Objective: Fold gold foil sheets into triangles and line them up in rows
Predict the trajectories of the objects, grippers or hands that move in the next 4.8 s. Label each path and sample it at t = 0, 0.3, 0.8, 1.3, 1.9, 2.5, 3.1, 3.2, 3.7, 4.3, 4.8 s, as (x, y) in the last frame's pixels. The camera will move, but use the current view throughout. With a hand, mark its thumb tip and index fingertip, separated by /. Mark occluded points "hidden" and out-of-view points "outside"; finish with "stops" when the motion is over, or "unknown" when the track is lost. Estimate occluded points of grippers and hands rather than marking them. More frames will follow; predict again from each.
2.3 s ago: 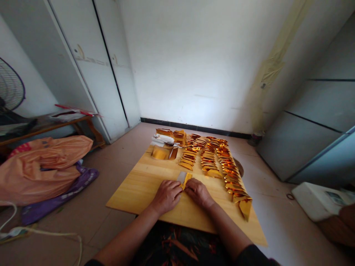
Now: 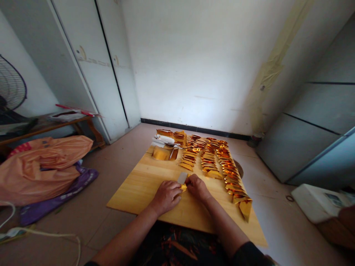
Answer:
left hand: (179, 196)/(183, 194) (180, 188)/(180, 191) (176, 185)/(175, 190) (177, 191)/(177, 191) (179, 190)/(178, 189) (178, 188)/(178, 191) (178, 196)/(183, 190) (178, 196)/(182, 191) (178, 196)/(182, 191) (180, 197)/(184, 188) (181, 197)/(185, 188)
right hand: (190, 185)/(186, 186) (186, 188)/(186, 189) (185, 193)/(185, 195) (185, 193)/(187, 195) (186, 190)/(187, 193) (187, 188)/(187, 192) (191, 185)/(191, 188) (191, 184)/(191, 187) (188, 182)/(189, 184) (189, 184)/(190, 185) (189, 185)/(189, 184)

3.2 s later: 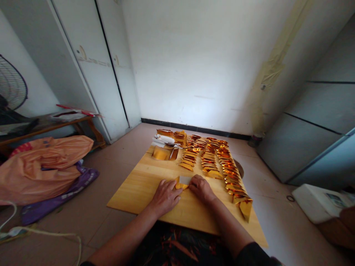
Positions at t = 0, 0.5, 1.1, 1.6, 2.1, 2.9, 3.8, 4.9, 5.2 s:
left hand: (179, 196)/(182, 191) (178, 196)/(182, 191) (181, 197)/(185, 187) (182, 197)/(185, 188) (178, 186)/(179, 187) (173, 187)/(177, 189) (175, 191)/(176, 189) stops
right hand: (191, 184)/(191, 187) (188, 182)/(189, 183) (189, 184)/(190, 185) (190, 185)/(189, 183) (187, 189)/(186, 191) (184, 191)/(182, 190) (181, 188)/(180, 190) (182, 186)/(183, 185) (187, 184)/(184, 184)

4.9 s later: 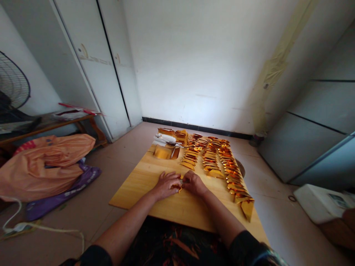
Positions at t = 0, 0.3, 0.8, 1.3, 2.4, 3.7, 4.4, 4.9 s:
gold foil sheet with gray backing: (181, 183) (182, 183) (184, 181) (183, 181) (185, 182) (185, 178) stops
left hand: (177, 190)/(180, 188) (177, 191)/(181, 189) (182, 189)/(183, 186) (177, 189)/(184, 186) (179, 187)/(180, 187) (178, 176)/(180, 176) (178, 176)/(180, 176) (180, 177)/(181, 180)
right hand: (183, 185)/(184, 183) (188, 183)/(186, 183) (185, 190)/(183, 192) (183, 190)/(185, 193) (190, 185)/(189, 187) (193, 180)/(192, 181) stops

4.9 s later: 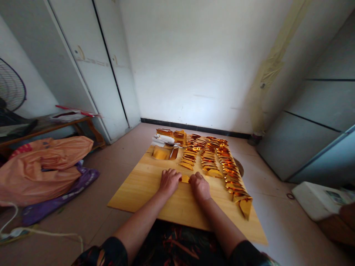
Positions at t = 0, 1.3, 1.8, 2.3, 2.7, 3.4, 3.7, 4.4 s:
gold foil sheet with gray backing: (185, 178) (182, 178) (184, 178) (185, 178) (184, 178) (179, 178) stops
left hand: (179, 178)/(180, 180) (177, 178)/(180, 178) (176, 178)/(180, 179) (174, 177)/(180, 179) (176, 177)/(180, 178) (175, 178)/(177, 178) (173, 179)/(173, 179) (173, 179)/(173, 179)
right hand: (191, 180)/(191, 182) (181, 180)/(187, 177) (192, 182)/(189, 180) (195, 182)/(190, 181) (190, 179)/(190, 180) (184, 177)/(181, 176) (180, 179)/(181, 176) (183, 177)/(182, 174)

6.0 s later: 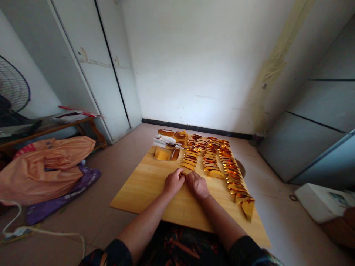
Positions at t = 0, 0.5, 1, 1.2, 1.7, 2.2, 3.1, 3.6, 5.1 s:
gold foil sheet with gray backing: (185, 174) (184, 176) (185, 175) (185, 175) (185, 175) (187, 177) (219, 159) hidden hidden
left hand: (182, 176)/(184, 170) (182, 180)/(182, 164) (182, 178)/(182, 165) (182, 178)/(183, 168) (181, 175)/(182, 171) (181, 174)/(180, 168) (193, 177)/(190, 167) (192, 185)/(193, 179) (192, 185)/(194, 182)
right hand: (187, 177)/(187, 179) (190, 178)/(190, 179) (189, 176)/(190, 179) (189, 177)/(189, 179) (189, 176)/(189, 178) (193, 179)/(193, 179) (221, 157)/(220, 160) (221, 152)/(221, 153) (220, 152)/(221, 151)

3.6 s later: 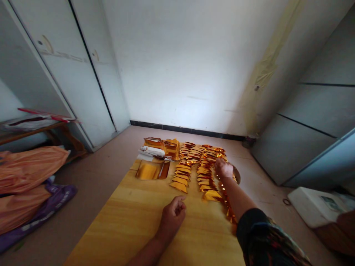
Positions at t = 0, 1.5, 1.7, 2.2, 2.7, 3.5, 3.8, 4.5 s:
gold foil sheet with white backing: (149, 171) (149, 171) (149, 171) (149, 171) (150, 169) (156, 170) (158, 170) (144, 172)
left hand: (185, 210)/(186, 201) (185, 212)/(187, 205) (185, 212)/(187, 205) (161, 183)/(163, 178) (157, 178)/(158, 172) (157, 175)/(157, 177) (156, 174)/(155, 178) (140, 177)/(146, 179)
right hand: (218, 163)/(217, 164) (215, 162)/(217, 161) (216, 160)/(216, 160) (179, 214)/(179, 216) stops

